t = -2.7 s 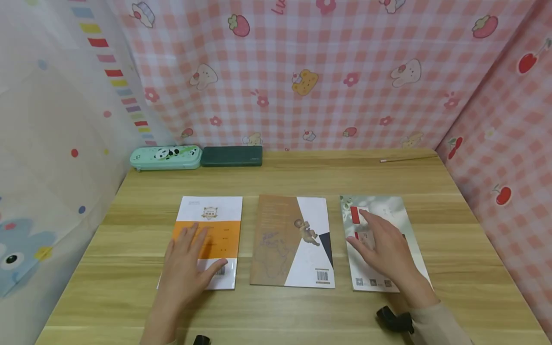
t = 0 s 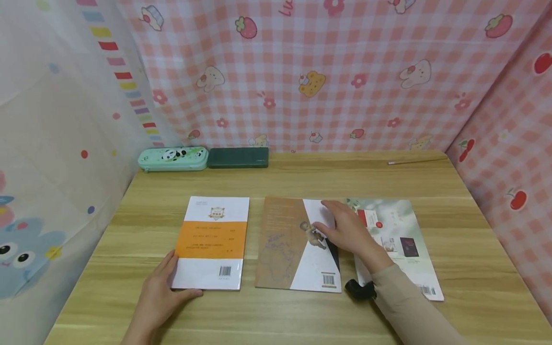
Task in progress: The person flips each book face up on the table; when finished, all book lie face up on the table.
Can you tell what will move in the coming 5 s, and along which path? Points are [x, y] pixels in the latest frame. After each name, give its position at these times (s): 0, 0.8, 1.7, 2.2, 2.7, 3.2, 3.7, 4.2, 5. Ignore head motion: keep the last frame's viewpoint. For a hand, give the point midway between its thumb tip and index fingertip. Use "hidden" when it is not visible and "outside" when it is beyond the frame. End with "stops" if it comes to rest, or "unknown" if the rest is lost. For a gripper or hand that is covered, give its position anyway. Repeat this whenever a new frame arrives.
left hand: [193, 267] [195, 261] [193, 263] [185, 260] [183, 264] [182, 263] [183, 266] stops
right hand: [315, 211] [300, 208] [281, 203] [271, 201] [262, 200] [252, 200] [246, 202] [247, 197] [245, 192]

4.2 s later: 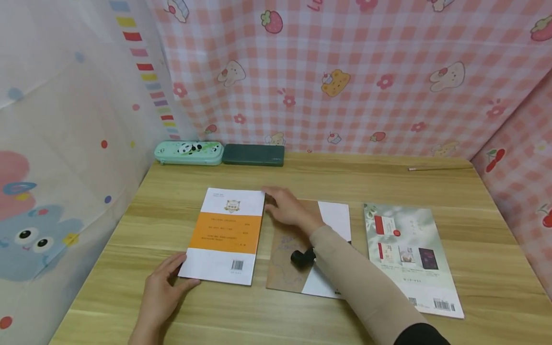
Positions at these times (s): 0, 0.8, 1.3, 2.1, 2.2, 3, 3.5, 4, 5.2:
orange and white JINGDIAN book: [226, 235] [226, 233] [218, 221] [206, 208] [206, 211] [206, 217] [207, 222] [212, 224] [218, 232]
left hand: [196, 263] [197, 262] [186, 257] [162, 248] [162, 248] [166, 254] [166, 254] [173, 250] [172, 232]
right hand: [261, 196] [260, 191] [256, 178] [256, 166] [255, 165] [253, 166] [250, 175] [245, 185] [246, 210]

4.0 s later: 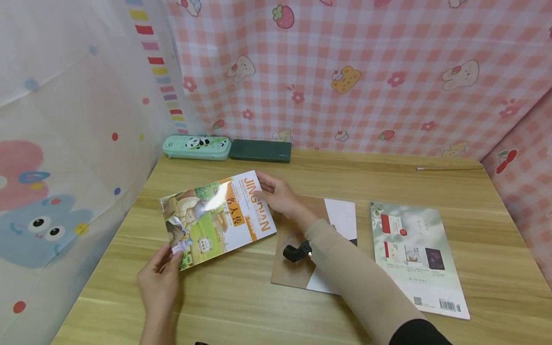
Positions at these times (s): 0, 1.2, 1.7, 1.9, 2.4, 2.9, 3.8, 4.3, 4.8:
orange and white JINGDIAN book: [219, 218] [225, 227] [224, 228] [224, 228] [226, 227] [227, 225] [229, 231] stops
left hand: [180, 243] [180, 226] [186, 213] [187, 214] [189, 217] [191, 229] [195, 243] stops
right hand: [253, 181] [252, 205] [261, 220] [263, 223] [265, 218] [266, 206] [262, 201] stops

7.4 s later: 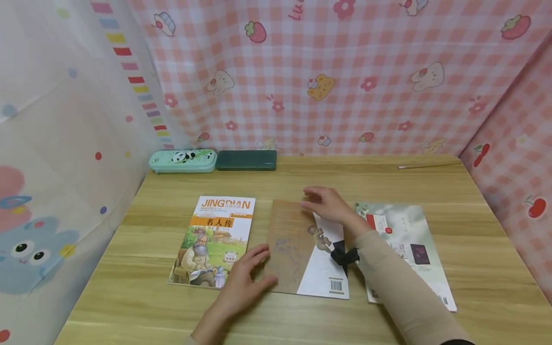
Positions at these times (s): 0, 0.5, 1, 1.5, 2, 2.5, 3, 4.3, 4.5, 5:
brown and white Da Vinci art book: [306, 247] [306, 247] [306, 247] [306, 247] [307, 242] [307, 241] [308, 240] [307, 230] [308, 226] [308, 219]
left hand: [273, 260] [273, 263] [272, 265] [273, 270] [273, 265] [273, 265] [273, 265] [268, 254] [266, 250] [263, 247]
right hand: [300, 196] [312, 196] [321, 199] [325, 201] [327, 203] [329, 199] [335, 198] [340, 191] [341, 187] [346, 178]

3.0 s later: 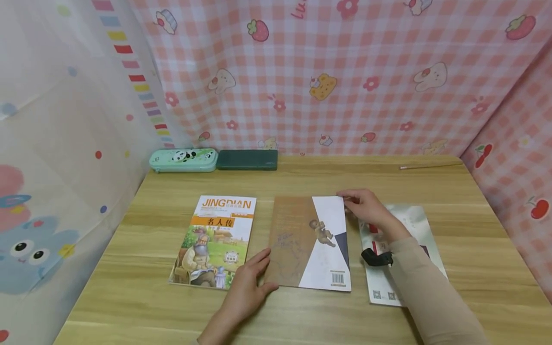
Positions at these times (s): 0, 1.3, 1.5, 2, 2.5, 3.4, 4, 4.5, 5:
brown and white Da Vinci art book: [309, 241] [309, 230] [309, 227] [310, 220] [306, 211] [302, 218] [302, 232] stops
left hand: [274, 265] [270, 254] [267, 250] [265, 247] [265, 244] [264, 247] [263, 246] [262, 238] [260, 218]
right hand: [336, 198] [342, 191] [343, 187] [348, 178] [346, 169] [331, 170] [317, 183] [316, 190] [325, 211]

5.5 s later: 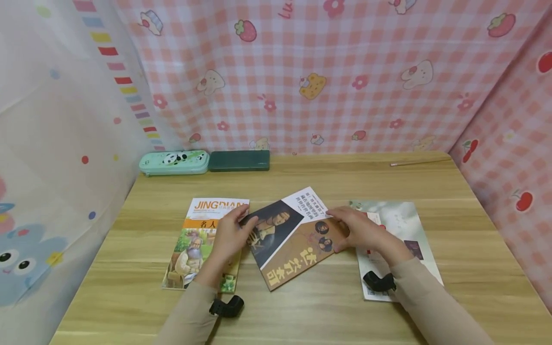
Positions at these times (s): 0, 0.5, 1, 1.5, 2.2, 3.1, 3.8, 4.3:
left hand: [254, 210] [257, 224] [263, 246] [268, 258] [271, 252] [316, 256] [344, 263] [357, 268]
right hand: [325, 227] [331, 214] [333, 208] [326, 200] [325, 196] [348, 200] [367, 201] [381, 204]

